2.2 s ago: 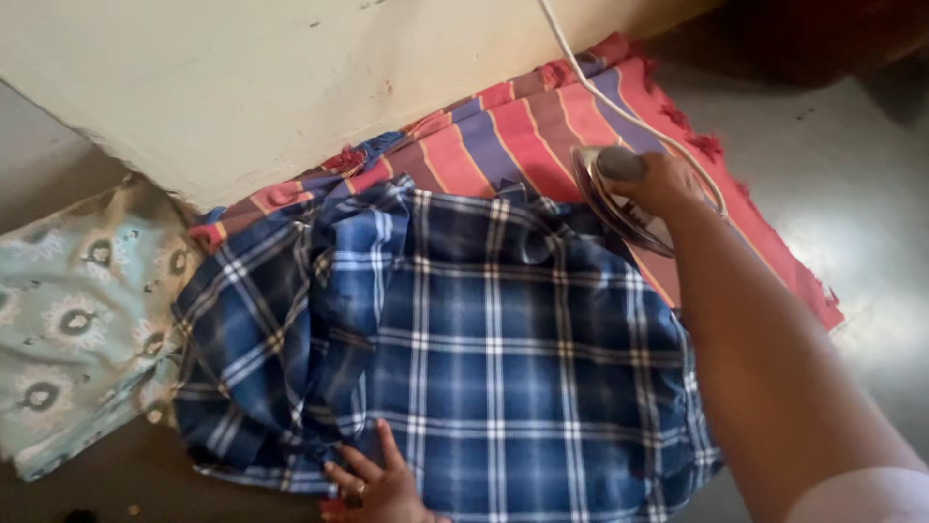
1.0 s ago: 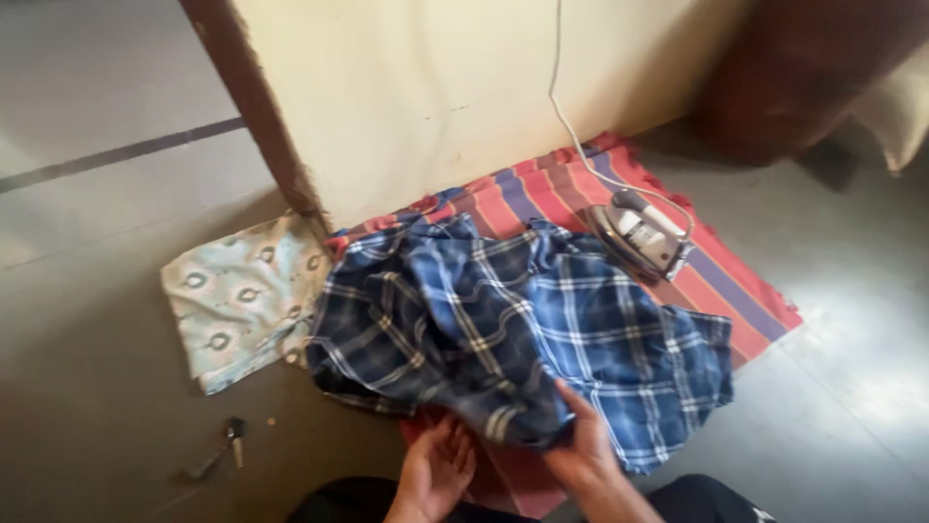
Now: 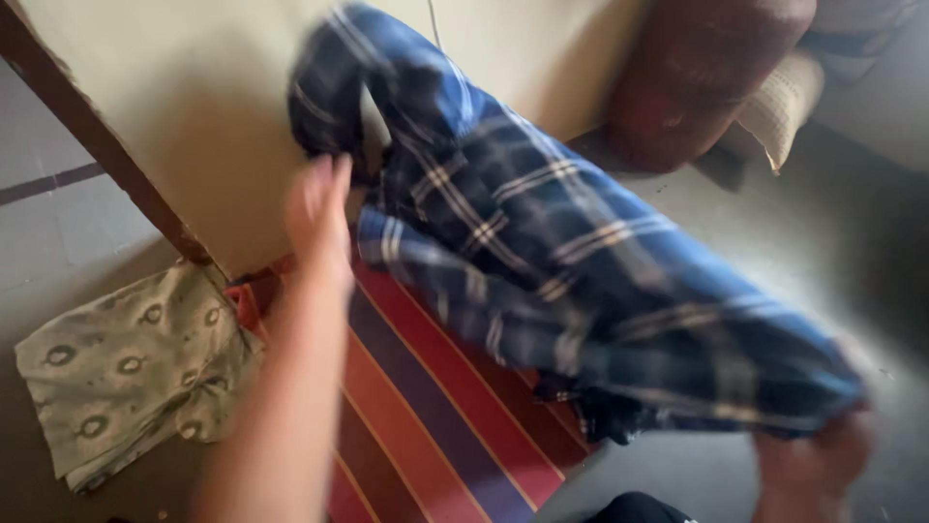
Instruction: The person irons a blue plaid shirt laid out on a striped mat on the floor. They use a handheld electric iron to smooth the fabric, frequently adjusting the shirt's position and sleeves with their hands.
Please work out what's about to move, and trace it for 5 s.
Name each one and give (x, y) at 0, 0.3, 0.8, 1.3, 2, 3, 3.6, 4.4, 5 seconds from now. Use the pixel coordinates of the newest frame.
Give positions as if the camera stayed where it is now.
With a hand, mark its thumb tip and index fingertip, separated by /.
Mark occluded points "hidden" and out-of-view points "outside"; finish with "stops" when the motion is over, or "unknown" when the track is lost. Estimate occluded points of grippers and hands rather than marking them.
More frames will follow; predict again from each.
blue plaid shirt: (566, 254) (522, 356) (511, 284) (458, 348) (457, 377) (445, 361) stops
left hand: (346, 166)/(331, 163) (458, 463)/(493, 458) (345, 185)/(343, 191) (309, 438)/(319, 431) (320, 505)/(273, 493) (386, 513)/(324, 439) (383, 513)/(322, 442) (381, 512)/(319, 440) (380, 504)/(316, 437)
right hand: (839, 349)/(804, 327) (640, 418)/(615, 407) (694, 316)/(683, 306) (560, 411)/(546, 404) (516, 492)/(546, 515) (440, 392)/(454, 364) (343, 364)/(339, 344) (439, 360)/(450, 329) (438, 446)/(448, 414)

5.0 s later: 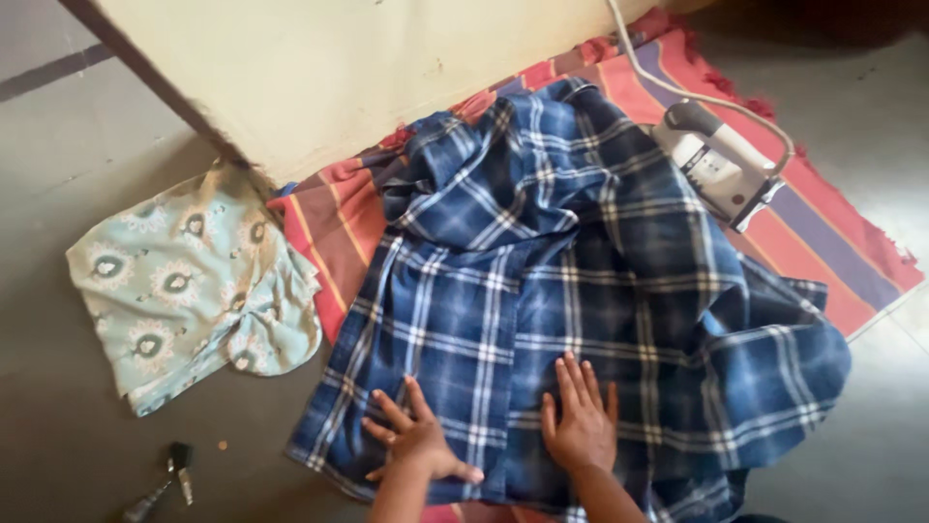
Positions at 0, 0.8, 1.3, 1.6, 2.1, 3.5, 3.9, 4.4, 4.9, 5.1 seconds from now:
blue plaid shirt: (559, 298) (564, 291) (565, 292) (565, 292) (568, 274) (563, 292) (570, 307) stops
white and grey electric iron: (718, 164) (718, 164) (718, 164) (718, 164) (718, 164) (718, 164) (718, 164) (718, 164) (718, 164) (725, 144)
left hand: (485, 478)/(404, 382) (386, 262)/(364, 254) (470, 396)/(453, 355) (465, 403)/(447, 357) (467, 395)/(448, 352) (492, 514)/(498, 498) (509, 480)/(442, 368) (507, 486)/(439, 372) (512, 483)/(440, 376) (490, 468)/(445, 381)
right hand: (551, 402)/(565, 365) (547, 400)/(558, 365) (551, 397)/(564, 362) (554, 388)/(568, 361) (524, 226)/(530, 219) outside/(584, 517) (524, 411)/(527, 378) (594, 358)/(623, 329) (671, 245)/(673, 243) (749, 153)/(754, 132)

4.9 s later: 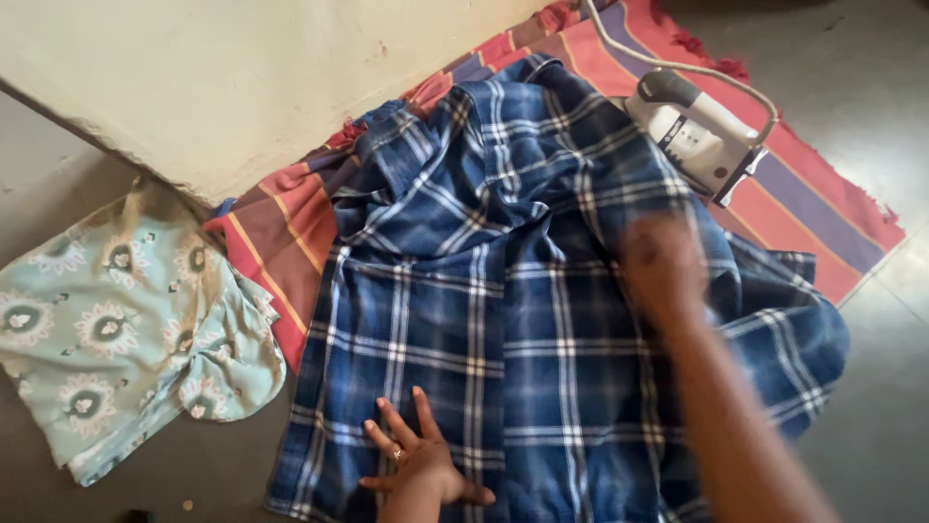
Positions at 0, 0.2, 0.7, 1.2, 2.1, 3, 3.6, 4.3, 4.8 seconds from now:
white and grey electric iron: (700, 135) (685, 126) (730, 114) (549, 375) (556, 317) (568, 350) (576, 444) (592, 323) (571, 450)
left hand: (495, 498)/(411, 391) (472, 481)/(418, 394) (393, 420)/(397, 391) outside/(405, 406) (471, 522)/(382, 409) (474, 522)/(382, 409) outside/(378, 412) stops
right hand: (639, 238)/(641, 235) (709, 136)/(713, 114) (769, 98)/(768, 72) (583, 351)/(565, 332) (542, 269)/(588, 278) (557, 306)/(603, 306) (565, 416)/(609, 423) (578, 282)/(615, 299) (555, 434)/(594, 414)

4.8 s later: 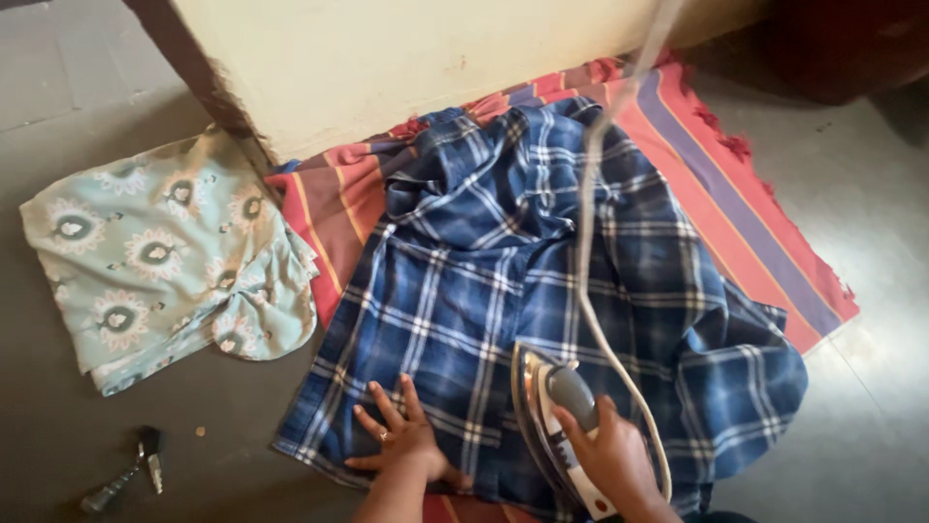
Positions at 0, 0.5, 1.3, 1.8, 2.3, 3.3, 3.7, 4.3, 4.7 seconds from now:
white and grey electric iron: (566, 433) (566, 312) (556, 399) (557, 432) (575, 338) (583, 340) (578, 455) (571, 336) (569, 456)
right hand: (559, 413)/(591, 403) (560, 271)/(594, 286) (556, 363)/(559, 377) (550, 404)/(569, 418) (569, 305)/(585, 320) (577, 306)/(591, 324) (570, 433)/(591, 445) (566, 305)/(576, 321) (561, 437)/(584, 440)

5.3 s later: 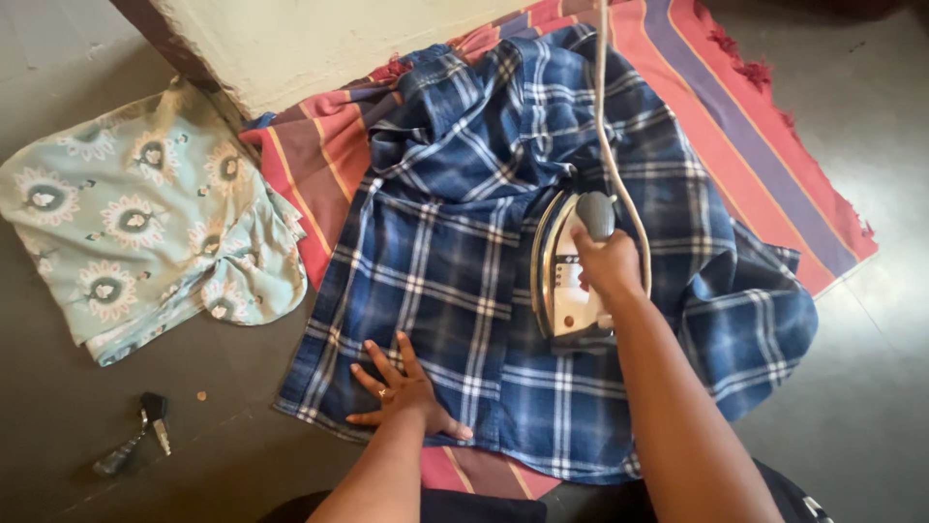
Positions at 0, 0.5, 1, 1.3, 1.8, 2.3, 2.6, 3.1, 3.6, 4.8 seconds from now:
white and grey electric iron: (578, 267) (574, 410) (582, 272) (568, 344) (512, 393) (459, 392) (453, 374) (468, 304) (432, 359) (358, 375)
left hand: (472, 433)/(396, 332) (475, 441)/(395, 333) (475, 429)/(400, 328) (472, 442)/(395, 336) (368, 401)/(352, 375) (486, 364)/(448, 349) (463, 365)/(437, 340) (469, 284)/(448, 258) (431, 346)/(401, 326) (345, 372)/(309, 348)
right hand: (573, 230)/(583, 247) (568, 394)/(590, 398) (576, 240)/(588, 259) (563, 324)/(577, 331) (501, 382)/(526, 364) (542, 408)/(552, 366) (548, 443)/(581, 355) (543, 382)/(554, 349) (530, 450)/(575, 349) (512, 456)/(558, 353)

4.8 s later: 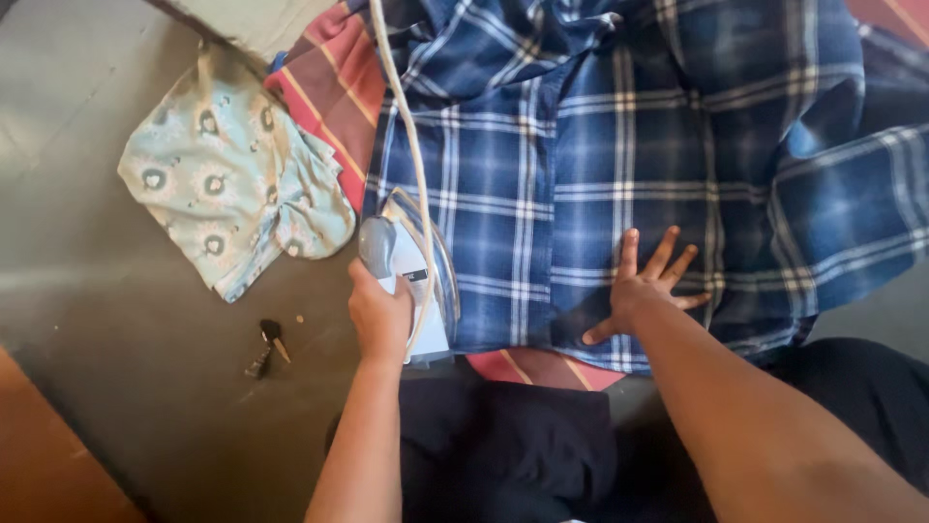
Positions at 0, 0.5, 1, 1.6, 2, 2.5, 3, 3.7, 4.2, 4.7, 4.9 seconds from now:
white and grey electric iron: (412, 276) (489, 219) (503, 277) (509, 209) (507, 224) (505, 258) (511, 177) (505, 231) (510, 191) (502, 248) (502, 213)
left hand: (399, 274)/(364, 257) (483, 211)/(453, 187) (499, 282)/(468, 247) (503, 197)/(472, 176) (497, 220)/(467, 200) (499, 255)/(461, 224) (499, 166)/(471, 146) (499, 220)/(466, 204) (500, 179)/(470, 158) (498, 249)/(467, 223) (495, 209)/(465, 183)

